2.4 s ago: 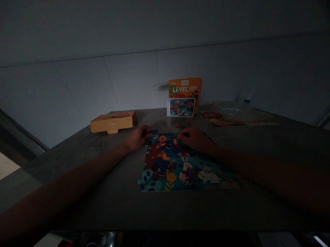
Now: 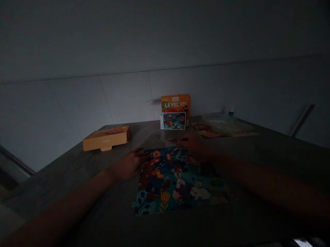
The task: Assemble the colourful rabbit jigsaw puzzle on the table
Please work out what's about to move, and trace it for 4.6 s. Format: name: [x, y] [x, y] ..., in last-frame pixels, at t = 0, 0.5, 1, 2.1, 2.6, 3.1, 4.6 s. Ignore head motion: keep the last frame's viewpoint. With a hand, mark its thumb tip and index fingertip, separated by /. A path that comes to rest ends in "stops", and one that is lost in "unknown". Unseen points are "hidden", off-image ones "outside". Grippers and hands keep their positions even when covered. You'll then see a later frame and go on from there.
dark blue puzzle piece: hidden hidden hidden hidden hidden [173, 147] [164, 162]
left hand: [148, 163]/[152, 162] [147, 162]/[150, 159] [140, 162]/[149, 158] [148, 162]/[152, 160] [148, 162]/[152, 160] [156, 160]/[158, 149] [158, 167]/[163, 163]
right hand: [178, 143]/[178, 146] [197, 154]/[196, 153] [201, 156]/[200, 155] [186, 143]/[193, 143] [187, 144]/[187, 140] [176, 148]/[178, 147] [178, 172]/[175, 158]

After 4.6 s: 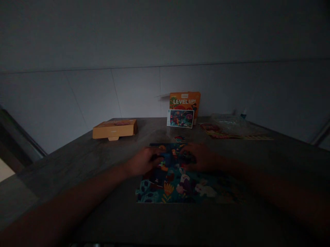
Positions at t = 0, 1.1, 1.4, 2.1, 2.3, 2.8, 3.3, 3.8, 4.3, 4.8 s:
dark blue puzzle piece with red mushroom: [161, 148] [158, 151] [142, 136] [164, 164] [168, 163] [172, 168] [177, 173] stops
dark blue corner puzzle piece: [159, 176] [159, 176] [159, 176] [159, 176] [159, 176] [159, 176] [157, 177] [154, 160] [145, 145] [145, 147]
left hand: [163, 160]/[168, 156] [158, 148]/[159, 143] [141, 137]/[139, 135] [167, 162]/[172, 153] [168, 165]/[176, 156] [168, 165]/[176, 158] [158, 181]/[163, 171] [154, 164]/[153, 159] [146, 143]/[146, 143] [147, 147]/[149, 148]
right hand: [183, 167]/[180, 154] [180, 155]/[175, 148] [184, 151]/[180, 142] [186, 150]/[185, 146] [188, 148]/[186, 145] [198, 141]/[193, 140] [185, 151]/[190, 147] [187, 152]/[191, 151] [187, 151]/[190, 149] [185, 151]/[190, 147]

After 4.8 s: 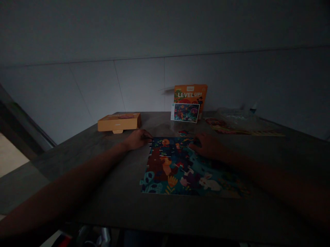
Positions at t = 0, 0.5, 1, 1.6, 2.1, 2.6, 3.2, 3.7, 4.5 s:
dark blue puzzle piece with red mushroom: [180, 165] [180, 165] [180, 165] [180, 165] [180, 165] [180, 165] [161, 141] [169, 150] [169, 150]
dark blue puzzle piece: [167, 151] [167, 151] [167, 151] [168, 150] [162, 163] [160, 163] stops
left hand: [150, 140]/[153, 141] [152, 142]/[153, 145] [167, 159]/[169, 149] [164, 160]/[164, 148] [163, 161]/[165, 159] [181, 172]/[189, 163] [157, 141]/[161, 138] [147, 151]/[148, 145] [144, 153]/[151, 142]
right hand: [189, 145]/[194, 141] [200, 136]/[197, 139] [193, 140]/[193, 142] [192, 142]/[192, 142] stops

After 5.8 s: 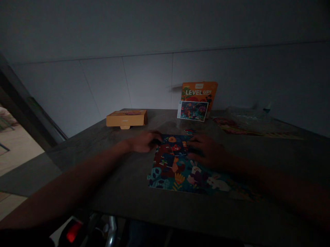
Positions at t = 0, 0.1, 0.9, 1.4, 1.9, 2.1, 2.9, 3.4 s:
dark blue puzzle piece with red mushroom: [176, 148] [176, 148] [162, 131] [148, 151] stops
left hand: [159, 147]/[164, 144] [169, 150]/[171, 145] [161, 136]/[160, 131] [150, 150]/[146, 148] [146, 160]/[148, 149] [147, 159]/[148, 150] [150, 158]/[152, 147] [149, 154]/[151, 148]
right hand: [189, 153]/[186, 146] [188, 156]/[183, 148] [185, 186]/[169, 170] [186, 184]/[172, 172] stops

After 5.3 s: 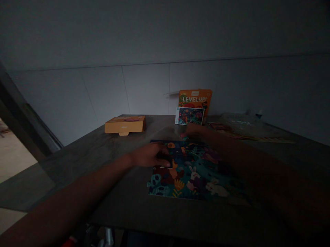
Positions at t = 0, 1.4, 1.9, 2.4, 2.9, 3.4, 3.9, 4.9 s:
teal leaf-patterned puzzle piece: hidden hidden hidden [207, 145] [210, 143] [215, 142] stops
left hand: [170, 165]/[170, 157] [145, 173]/[130, 173] [141, 182]/[147, 167] [143, 181]/[149, 165] [144, 176]/[149, 163] stops

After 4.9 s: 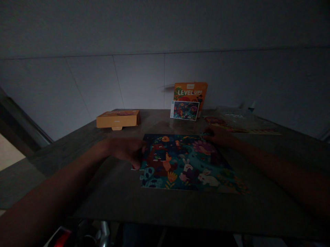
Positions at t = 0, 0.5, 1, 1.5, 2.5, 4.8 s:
dark blue puzzle piece: [160, 156] [160, 156] [160, 156] [160, 156] [160, 156] [143, 154]
left hand: [136, 169]/[143, 157] [138, 169]/[147, 158] [138, 168]/[142, 156] [139, 168]/[143, 156] [160, 162]/[162, 154] [141, 166]/[144, 157]
right hand: [203, 137]/[204, 133] [203, 137]/[201, 135] [204, 132]/[204, 132] [203, 140]/[201, 134] [204, 136]/[206, 133] [209, 132]/[208, 132]

